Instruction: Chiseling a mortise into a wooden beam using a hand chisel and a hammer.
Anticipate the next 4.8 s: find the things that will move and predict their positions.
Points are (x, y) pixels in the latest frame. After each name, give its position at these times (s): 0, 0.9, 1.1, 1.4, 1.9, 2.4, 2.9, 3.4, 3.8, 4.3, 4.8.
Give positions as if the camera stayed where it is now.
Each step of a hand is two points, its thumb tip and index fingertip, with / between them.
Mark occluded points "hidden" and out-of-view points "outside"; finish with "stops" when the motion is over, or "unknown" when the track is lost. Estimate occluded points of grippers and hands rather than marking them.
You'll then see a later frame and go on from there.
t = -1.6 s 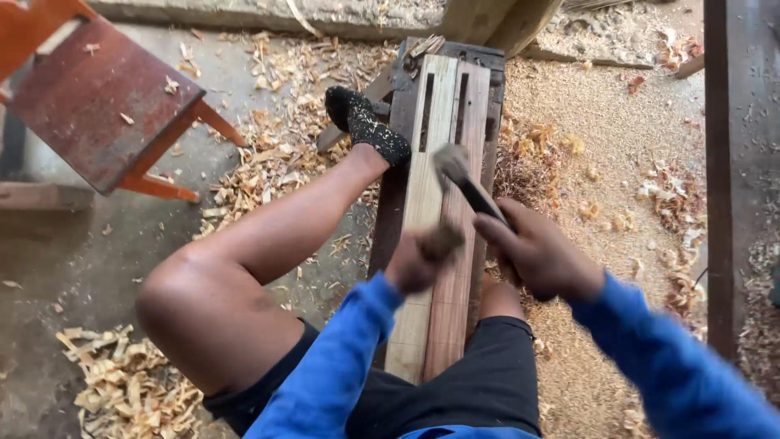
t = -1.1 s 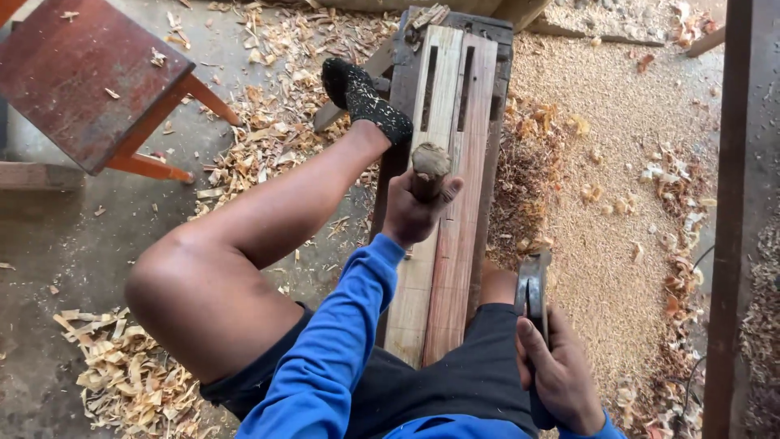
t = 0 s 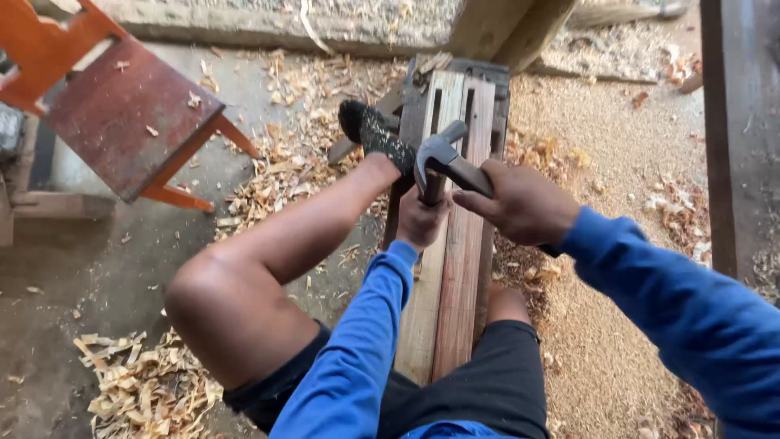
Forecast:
claw hammer: (461, 171) (452, 177) (513, 218) (539, 276) (533, 278) (447, 193) (455, 162) (448, 147) (484, 192) (538, 259) (525, 321)
narrow wooden-handled chisel: (431, 190) (427, 196) (421, 266) (427, 206) (424, 207) (417, 209) (425, 181) (420, 174) (429, 161) (425, 226) (428, 207)
left hand: (453, 194)/(445, 182) (447, 210)/(442, 206) (460, 260)/(441, 248) (455, 207)/(444, 210) (450, 207)/(441, 205) (443, 205)/(436, 203) (448, 189)/(439, 191) (444, 184)/(435, 185) (449, 182)/(441, 180) (461, 228)/(444, 231) (453, 204)/(447, 203)
right hand: (462, 190)/(482, 183) (451, 195)/(468, 204) (495, 234)/(498, 241) (528, 282)/(520, 289) (524, 288)/(522, 301) (470, 212)/(484, 196) (458, 183)/(480, 184) (460, 153)/(475, 151) (477, 127)/(485, 139) (525, 272)/(523, 265) (516, 321)/(512, 325)

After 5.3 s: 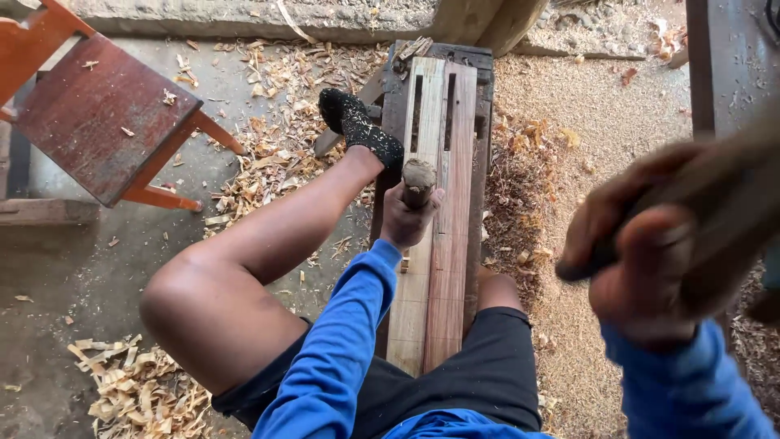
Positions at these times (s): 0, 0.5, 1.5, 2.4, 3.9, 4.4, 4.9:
claw hammer: (682, 207) (599, 36) (522, 249) (501, 337) hidden (502, 318) (503, 338)
narrow wooden-handled chisel: (416, 195) (415, 167) (398, 285) (402, 248) (364, 235) (396, 299) (414, 332)
left hand: (441, 194)/(435, 192) (438, 177)/(431, 181) (436, 285)/(428, 268) (431, 237)/(418, 233) (405, 230)/(394, 204) (421, 300)/(407, 289) (441, 336)/(429, 324)
right hand: (588, 217)/(591, 182) (493, 87)/(502, 66) (510, 255)/(506, 266) (493, 342)/(486, 358) unknown

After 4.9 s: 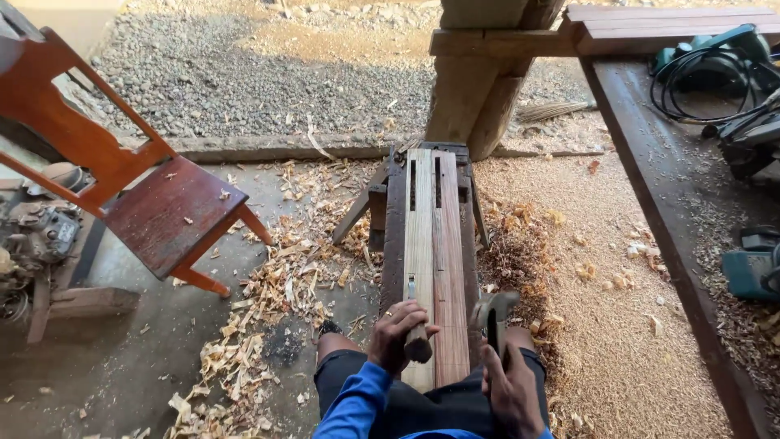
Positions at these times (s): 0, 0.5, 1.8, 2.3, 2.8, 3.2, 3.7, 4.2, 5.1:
claw hammer: (494, 335) (443, 395) (540, 344) (551, 342) (544, 341) (538, 336) (533, 334) (525, 328) (441, 259)
narrow wooden-handled chisel: (416, 327) (414, 330) (414, 262) (409, 281) (408, 245) (391, 260) (398, 257) (407, 270) (415, 268)
left hand: (438, 329)/(426, 316) (432, 328)/(425, 318) (424, 270)/(414, 255) (415, 293)/(415, 272) (426, 247)/(418, 232) (414, 252)/(401, 259) (421, 251)/(409, 245) (433, 268)/(424, 266) (437, 277)/(429, 262)
right hand: (488, 345)/(484, 347) (457, 404)/(453, 387) (521, 351)/(528, 358) (535, 343)/(532, 358) (527, 344)/(526, 355) (522, 342)/(522, 355) (518, 342)/(519, 353) (511, 340)/(514, 345) (441, 286)/(460, 285)

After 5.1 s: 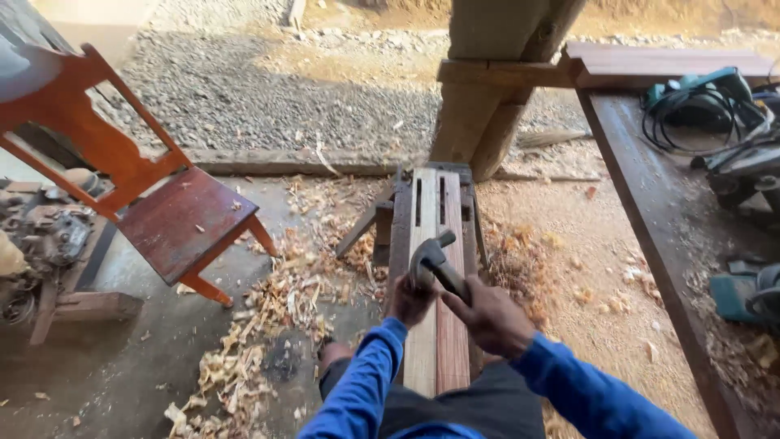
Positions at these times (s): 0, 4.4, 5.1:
claw hammer: (446, 273) (544, 407) (547, 418)
narrow wooden-handled chisel: (418, 283) (428, 309) (410, 344)
left hand: (439, 292)/(431, 277) outside/(319, 428) (418, 317)/(426, 324)
right hand: (446, 299)/(464, 299) (528, 426)/outside (531, 438)/outside

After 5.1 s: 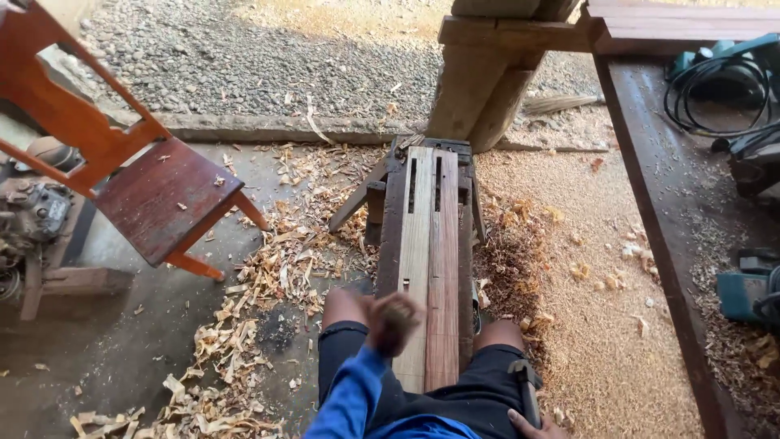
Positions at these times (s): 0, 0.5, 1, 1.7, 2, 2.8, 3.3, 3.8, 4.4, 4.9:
claw hammer: (529, 393) (525, 384) (524, 399) (527, 406) (526, 405) (600, 328) (625, 262) (579, 269) (531, 372) (520, 376)
narrow wooden-handled chisel: (394, 323) (355, 283) (419, 330) (431, 348) (427, 346) (429, 294) (417, 257) (412, 256) (390, 287) (387, 272)
left hand: (400, 300)/(408, 308) (397, 271)/(371, 248) (438, 330)/(430, 320) (438, 346)/(439, 339) (430, 352)/(435, 339) (433, 303)/(433, 281) (431, 262)/(426, 257) (428, 261)/(425, 259) (420, 268)/(409, 276) (411, 260)/(404, 264)
right hand: (511, 412)/(524, 423) (504, 404)/(518, 401) (505, 418)/(518, 413) (509, 424)/(522, 426) (507, 423)/(521, 424) (531, 315)/(513, 314) (527, 277)/(523, 251) (476, 265)/(484, 254) (521, 379)/(514, 397) (521, 366)/(511, 384)

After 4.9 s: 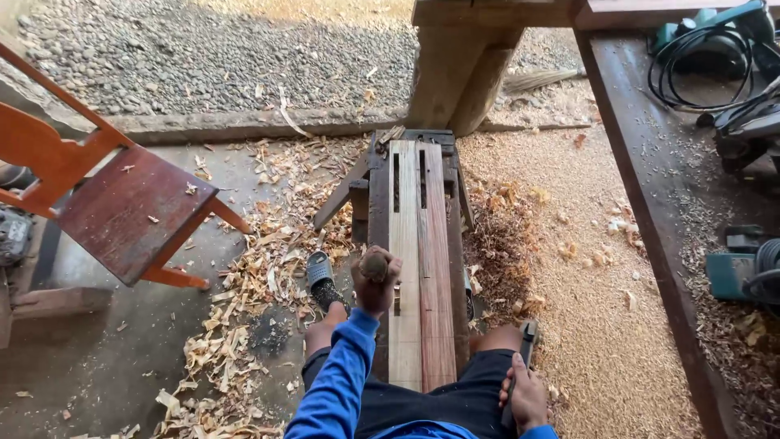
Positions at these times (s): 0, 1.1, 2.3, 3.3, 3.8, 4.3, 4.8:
claw hammer: (519, 366) (397, 238) outside outside (730, 437) (595, 396) (494, 364)
narrow wooden-handled chisel: (377, 273) (381, 252) (463, 276) (455, 306) (470, 279) (442, 291) (442, 291)
wide wooden-handled chisel: hidden hidden outside outside (678, 418) (477, 374) (333, 295)
left hand: (400, 261)/(394, 266) (403, 247)/(395, 251) (457, 277)/(472, 273) (474, 336)/(472, 324) (489, 335)/(485, 311) (464, 357)/(478, 346) (361, 279)/(347, 266)
right hand: (520, 356)/(510, 375) (408, 264)/(425, 254) (744, 433)/outside outside unknown

